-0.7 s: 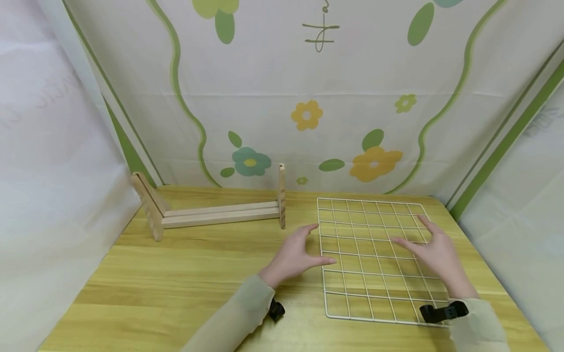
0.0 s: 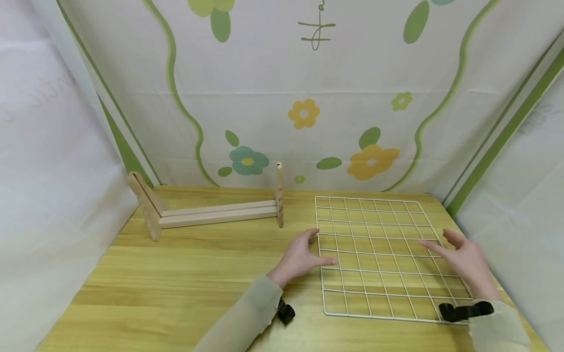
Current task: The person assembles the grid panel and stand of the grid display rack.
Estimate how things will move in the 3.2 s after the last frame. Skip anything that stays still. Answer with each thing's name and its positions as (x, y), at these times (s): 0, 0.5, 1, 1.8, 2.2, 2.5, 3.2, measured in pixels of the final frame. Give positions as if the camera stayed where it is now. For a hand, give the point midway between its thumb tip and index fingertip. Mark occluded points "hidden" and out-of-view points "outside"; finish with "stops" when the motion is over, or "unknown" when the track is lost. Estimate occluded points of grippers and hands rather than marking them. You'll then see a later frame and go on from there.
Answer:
left hand: (329, 246) (329, 248) (328, 247) (326, 245) (324, 244) (320, 240) (318, 231)
right hand: (439, 235) (442, 240) (444, 240) (442, 238) (447, 235) (444, 234) (453, 227)

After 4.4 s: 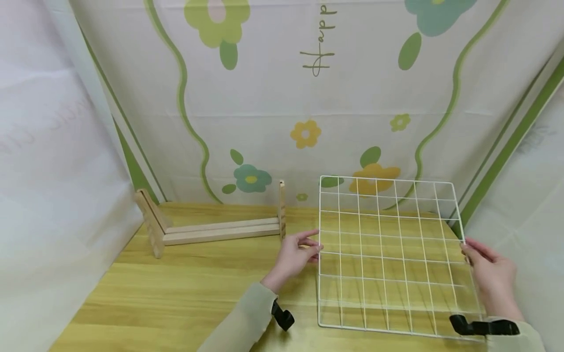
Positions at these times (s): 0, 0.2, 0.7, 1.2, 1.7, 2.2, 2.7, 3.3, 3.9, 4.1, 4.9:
white wire grid panel: (393, 245) (392, 243) (390, 235) (390, 232) (389, 230) (389, 228) stops
left hand: (321, 241) (321, 237) (317, 226) (316, 224) (316, 223) stops
right hand: (466, 242) (466, 241) (468, 232) (471, 228) (472, 226) (476, 224) (477, 223) (487, 219) (437, 222) (427, 224) (409, 217)

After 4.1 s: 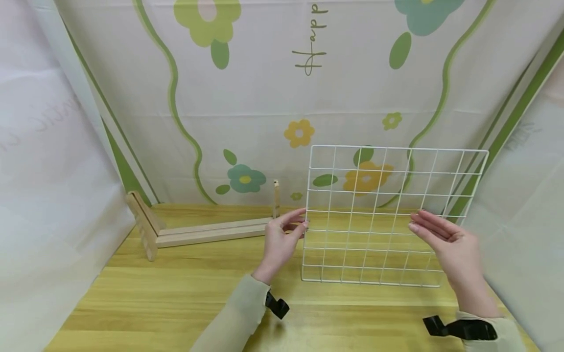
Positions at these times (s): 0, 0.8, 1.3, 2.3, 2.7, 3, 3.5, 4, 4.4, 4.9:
left hand: (308, 218) (308, 219) (308, 218) (308, 218) (307, 219) (286, 217) (245, 211) (217, 209) (189, 206) (150, 212)
right hand: (419, 221) (402, 214) (396, 212) (397, 212) (398, 211) (398, 211) (398, 214) (400, 216) stops

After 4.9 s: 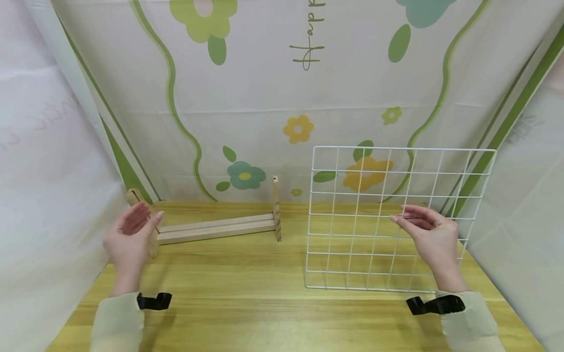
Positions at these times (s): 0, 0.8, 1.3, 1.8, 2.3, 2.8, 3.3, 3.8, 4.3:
wooden rack stand: (217, 229) (217, 229) (217, 229) (215, 227) (216, 229) (232, 229) stops
left hand: (150, 210) (130, 200) (131, 197) (134, 195) (128, 197) (147, 197) stops

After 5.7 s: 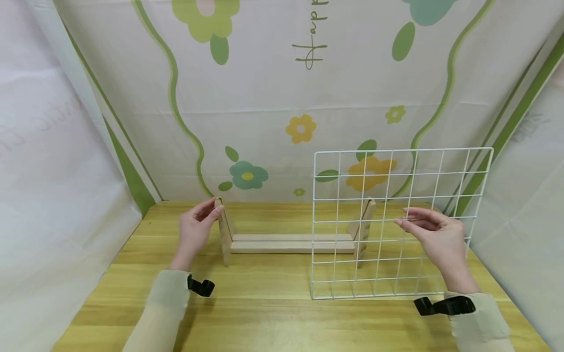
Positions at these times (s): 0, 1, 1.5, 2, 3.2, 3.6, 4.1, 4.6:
white wire grid panel: (393, 230) (394, 229) (392, 225) (388, 222) (361, 212) (353, 205) (347, 196) (338, 186)
right hand: (406, 217) (406, 217) (405, 212) (400, 210) (371, 198) (362, 190) (356, 180) (347, 168)

